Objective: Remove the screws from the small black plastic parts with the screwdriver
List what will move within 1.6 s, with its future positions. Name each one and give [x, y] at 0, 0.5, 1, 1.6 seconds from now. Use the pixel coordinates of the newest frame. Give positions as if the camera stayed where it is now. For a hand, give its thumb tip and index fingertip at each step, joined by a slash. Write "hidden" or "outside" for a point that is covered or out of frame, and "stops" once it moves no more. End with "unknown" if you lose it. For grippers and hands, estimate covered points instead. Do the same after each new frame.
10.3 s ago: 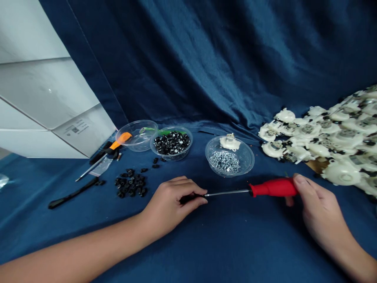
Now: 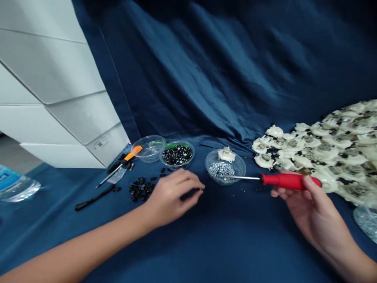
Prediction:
red-handled screwdriver: [278, 180] [264, 180] [263, 174] [263, 184]
left hand: [200, 190]/[205, 189] [162, 178]/[160, 176] [176, 181]/[175, 184] [205, 190]/[206, 193]
right hand: [302, 175]/[282, 174] [270, 190]/[271, 175] [275, 182]/[272, 172] [269, 198]/[271, 180]

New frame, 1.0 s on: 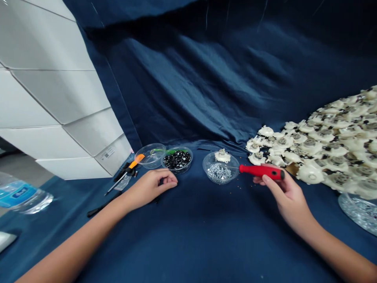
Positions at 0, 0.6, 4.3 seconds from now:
red-handled screwdriver: [253, 171] [254, 180] [263, 204]
left hand: [177, 182]/[176, 186] [203, 188]/[204, 192] [203, 195]/[207, 203]
right hand: [263, 177]/[261, 168] [260, 192]/[261, 175] [280, 203]/[261, 196]

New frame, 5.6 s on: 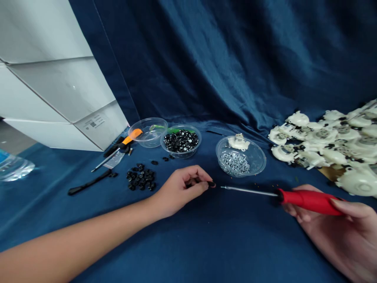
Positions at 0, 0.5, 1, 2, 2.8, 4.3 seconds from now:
red-handled screwdriver: [297, 198] [292, 197] [290, 197] [285, 194] [283, 197] [280, 194]
left hand: [211, 186]/[212, 186] [213, 185]/[213, 177] [216, 193]/[214, 183] [215, 191]/[216, 181] [213, 188]/[213, 180] [212, 186]/[214, 178]
right hand: [331, 195]/[310, 202] [324, 194]/[296, 196] [322, 196]/[293, 195] [312, 194]/[297, 188] [315, 199]/[304, 191] [307, 197]/[298, 190]

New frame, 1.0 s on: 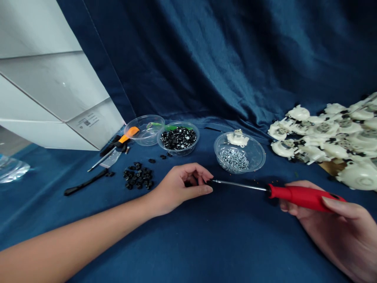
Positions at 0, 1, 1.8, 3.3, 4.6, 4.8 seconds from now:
red-handled screwdriver: [289, 193] [284, 191] [282, 193] [279, 190] stops
left hand: [214, 191]/[212, 181] [213, 189]/[214, 179] [211, 186]/[211, 178] stops
right hand: [322, 192]/[292, 191] [312, 190]/[297, 183] [315, 194]/[304, 187] [307, 193]/[298, 186] unknown

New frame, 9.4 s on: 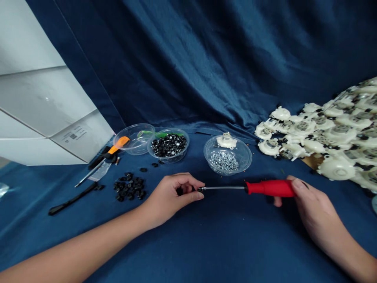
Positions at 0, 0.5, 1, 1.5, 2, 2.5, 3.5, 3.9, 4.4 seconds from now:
small black plastic part: [200, 189] [200, 190] [200, 192] [200, 193] [199, 197] stops
left hand: [204, 196]/[205, 188] [203, 196]/[204, 190] [204, 197]/[205, 191] [204, 199]/[206, 193] [204, 203]/[204, 199] [205, 205]/[211, 187] [205, 206]/[211, 190] [206, 206]/[209, 196] [206, 207]/[203, 201]
right hand: [288, 182]/[279, 196] [287, 182]/[284, 200] [289, 184]/[280, 190] [292, 187]/[283, 181] [288, 185]/[281, 182] [291, 191]/[283, 182] [291, 191]/[283, 179] [289, 184]/[280, 176] [291, 184]/[280, 181]

